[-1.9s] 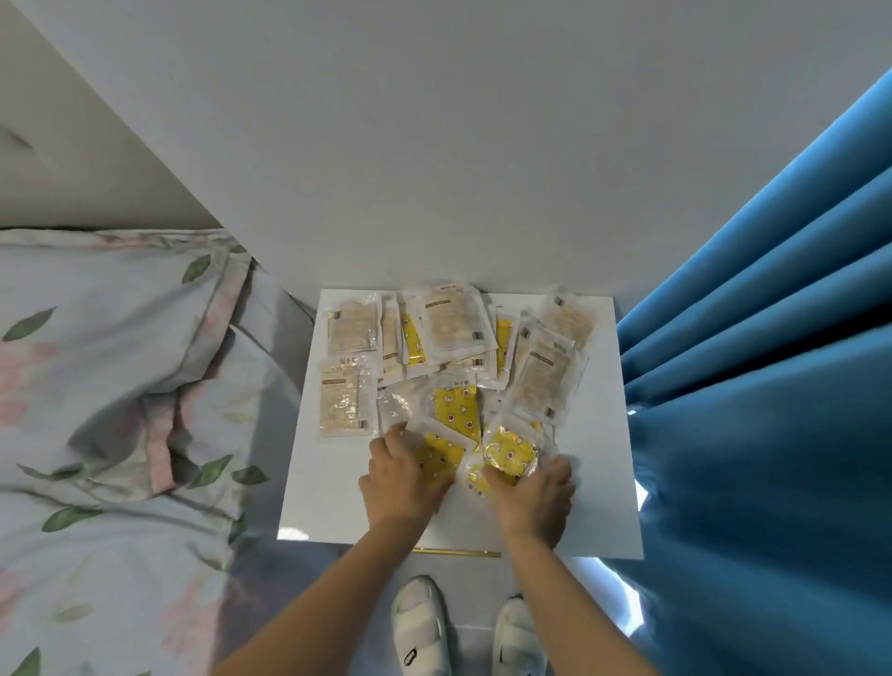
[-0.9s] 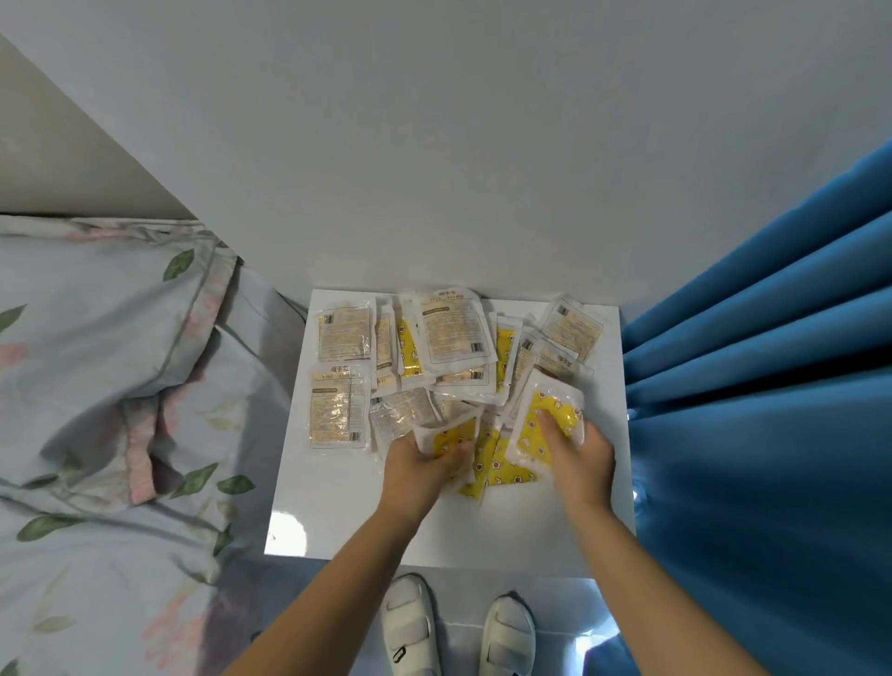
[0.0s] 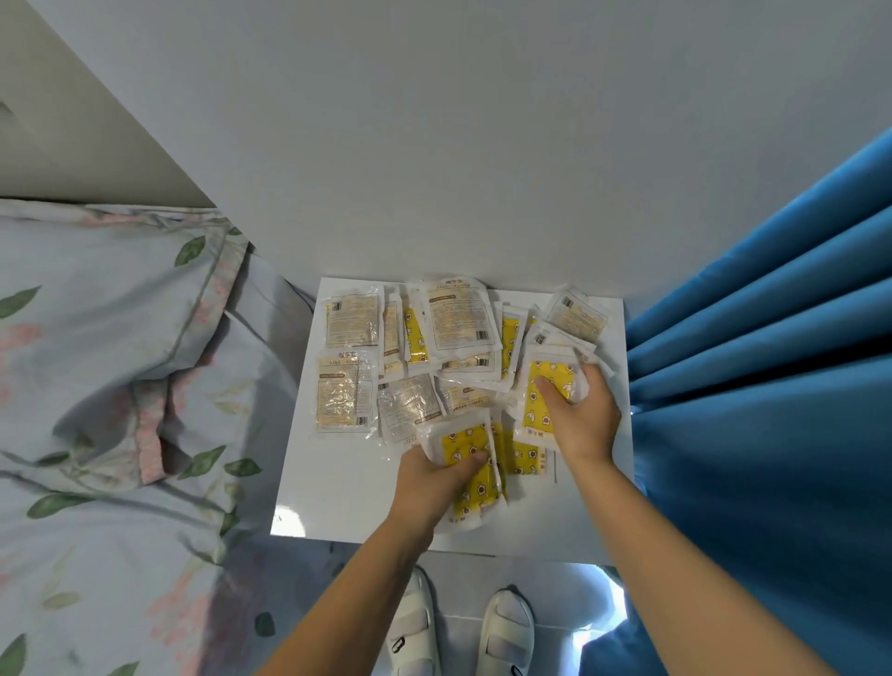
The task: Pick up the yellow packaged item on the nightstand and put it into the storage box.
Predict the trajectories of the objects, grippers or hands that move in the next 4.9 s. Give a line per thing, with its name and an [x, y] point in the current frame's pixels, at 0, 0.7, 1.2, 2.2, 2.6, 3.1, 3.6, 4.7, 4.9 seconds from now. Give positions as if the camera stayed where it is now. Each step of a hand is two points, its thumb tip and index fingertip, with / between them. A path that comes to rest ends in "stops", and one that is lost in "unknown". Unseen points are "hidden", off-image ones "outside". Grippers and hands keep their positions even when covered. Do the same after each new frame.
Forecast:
yellow patterned packets: [549, 397] [570, 396] [575, 437] outside hidden hidden hidden hidden hidden
right hand: [537, 374]/[560, 356] [570, 379]/[580, 376] [572, 416]/[574, 410] outside unknown

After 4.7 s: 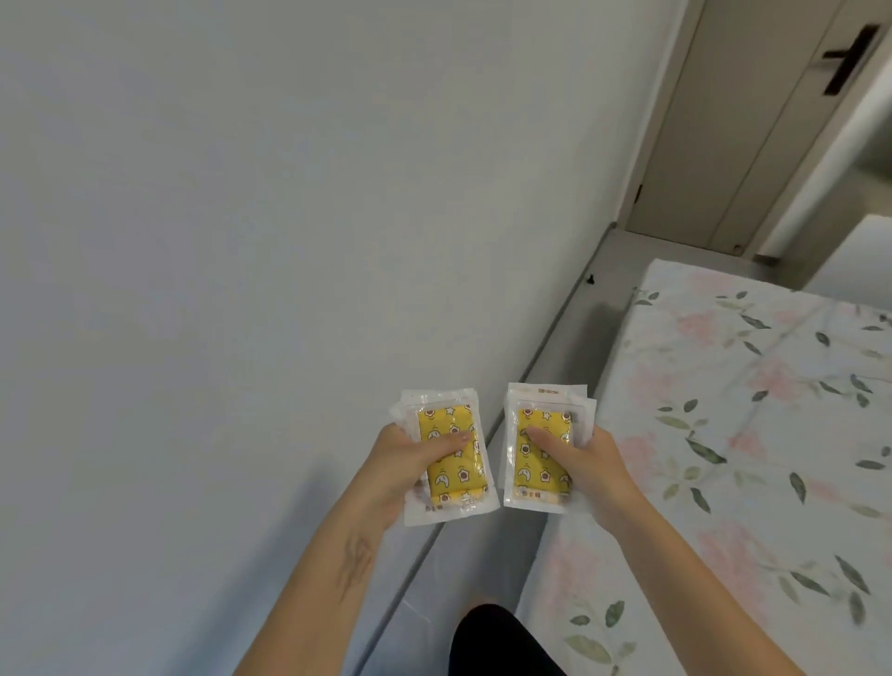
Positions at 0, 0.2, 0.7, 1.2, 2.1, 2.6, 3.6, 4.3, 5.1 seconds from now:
yellow patterned packets: [449, 454] [478, 386] [564, 220] [614, 141] [690, 79] [737, 58] outside outside outside
yellow patterned packets: [544, 449] [561, 379] [644, 193] [667, 112] [736, 55] [777, 30] outside outside outside
left hand: [470, 441]/[461, 430] [498, 375]/[490, 370] [578, 211]/[570, 217] [625, 136]/[619, 140] [700, 74]/[694, 79] [748, 53]/[746, 55] outside outside outside
right hand: [530, 423]/[536, 416] [552, 370]/[557, 365] [634, 218]/[638, 220] [660, 144]/[663, 143] [725, 85]/[727, 88] [773, 59]/[775, 61] outside outside outside

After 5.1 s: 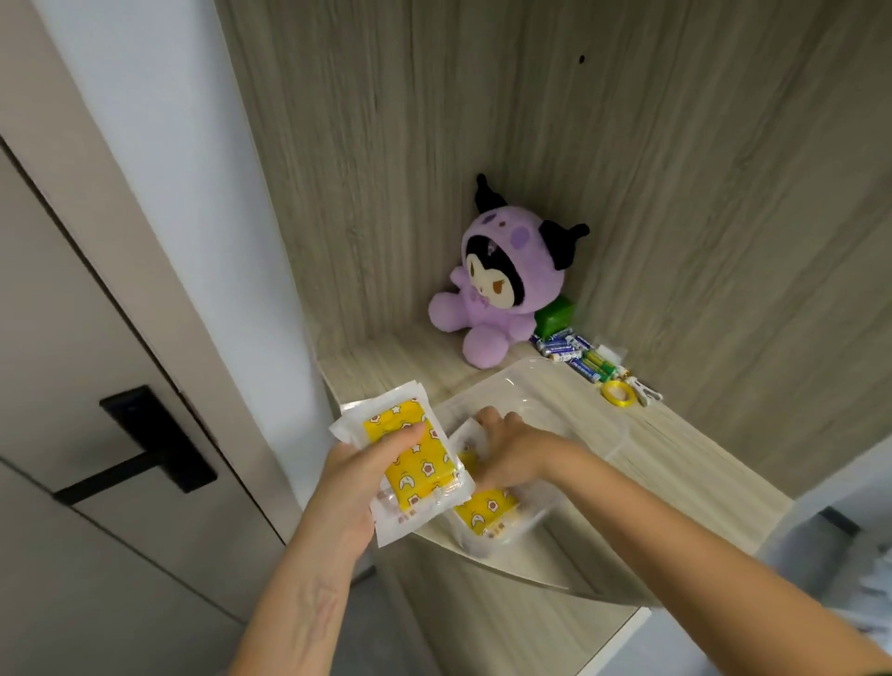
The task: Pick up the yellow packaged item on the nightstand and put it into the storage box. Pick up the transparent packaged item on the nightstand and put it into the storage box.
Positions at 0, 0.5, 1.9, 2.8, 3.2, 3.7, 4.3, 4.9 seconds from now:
yellow patterned packets: [410, 457] [431, 425] [501, 471] hidden hidden hidden hidden hidden
left hand: [426, 428]/[416, 413] [446, 397]/[438, 388] [419, 399]/[411, 406] unknown
right hand: [451, 485]/[476, 418] [464, 372]/[453, 392] [520, 414]/[520, 412] unknown

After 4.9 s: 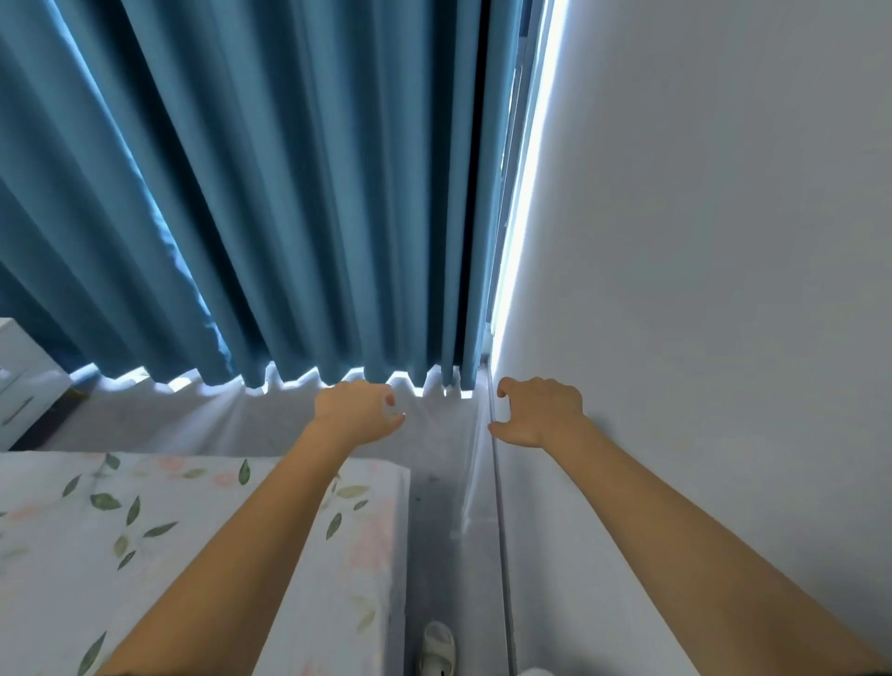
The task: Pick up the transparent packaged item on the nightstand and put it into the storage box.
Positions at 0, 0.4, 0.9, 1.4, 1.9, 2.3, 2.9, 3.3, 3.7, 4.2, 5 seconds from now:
left hand: [403, 409]/[395, 398] [392, 301]/[386, 304] [357, 225]/[351, 230] [222, 208]/[214, 211] [32, 244]/[29, 259] outside outside outside outside outside outside
right hand: [493, 417]/[497, 384] [450, 311]/[454, 297] [391, 211]/[390, 201] [266, 192]/[266, 192] [90, 212]/[86, 217] outside outside outside outside outside outside

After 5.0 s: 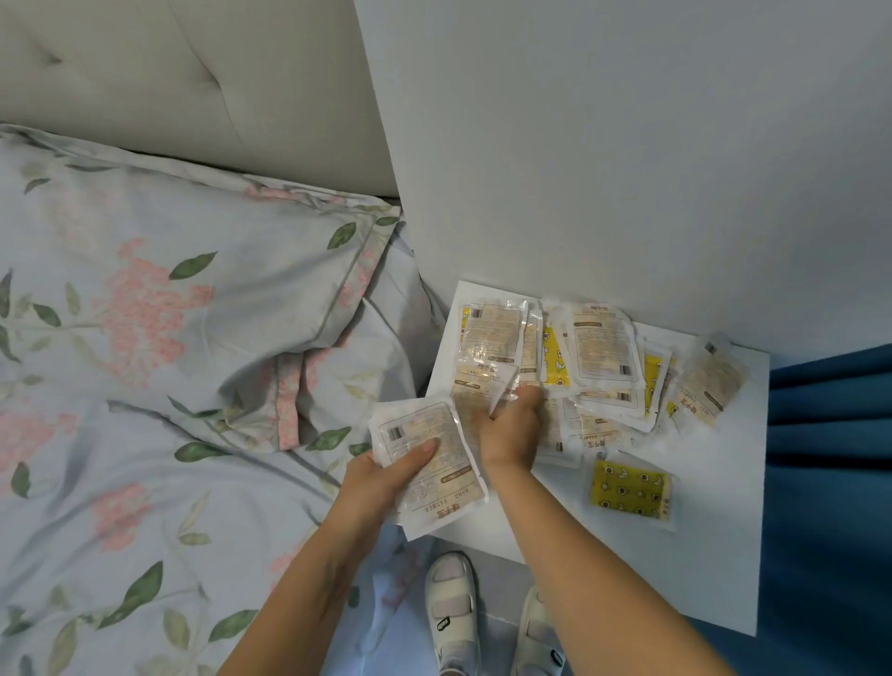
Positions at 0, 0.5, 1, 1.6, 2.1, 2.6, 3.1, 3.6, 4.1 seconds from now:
transparent beige packets: [429, 464] [432, 448] [429, 438] [440, 447] [441, 449] [465, 384] [469, 383] [454, 465] outside
transparent beige packets: [478, 390] [483, 333] [483, 350] [497, 360] [498, 361] [495, 344] [507, 343] [534, 438] outside
left hand: [433, 448]/[435, 448] [437, 432]/[439, 433] [434, 424]/[434, 421] [443, 432]/[446, 431] [445, 435]/[447, 432] [475, 376]/[474, 372] [478, 374]/[482, 371] [460, 452]/[471, 443] unknown
right hand: [476, 402]/[511, 394] [490, 324]/[498, 330] [507, 336]/[508, 347] [519, 349]/[522, 338] [524, 360]/[515, 363] [522, 350]/[514, 347] [500, 355]/[504, 343] [523, 396]/[529, 374] outside

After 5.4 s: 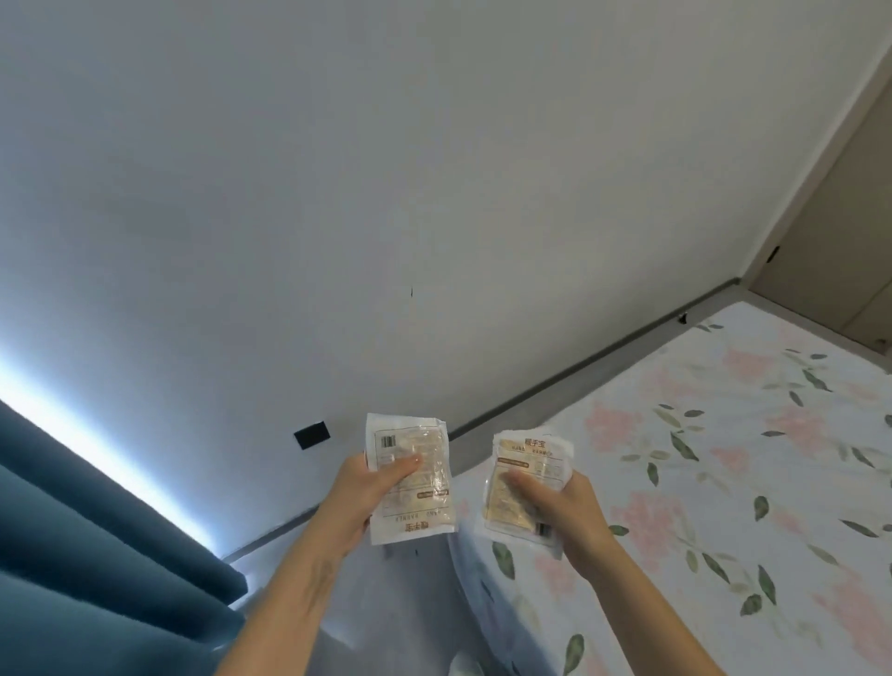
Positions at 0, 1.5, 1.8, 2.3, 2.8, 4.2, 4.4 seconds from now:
transparent beige packets: [410, 477] [612, 185] [659, 170] [721, 153] [816, 131] outside outside
transparent beige packets: [527, 488] [653, 208] [704, 185] [764, 157] [859, 147] outside outside
left hand: [421, 461]/[422, 455] [620, 178]/[621, 182] [667, 163]/[668, 167] [729, 148]/[731, 150] [826, 126]/[826, 128] outside outside
right hand: [509, 476]/[509, 467] [650, 200]/[652, 201] [700, 179]/[703, 179] [760, 152]/[764, 150] [855, 143]/[856, 144] outside outside

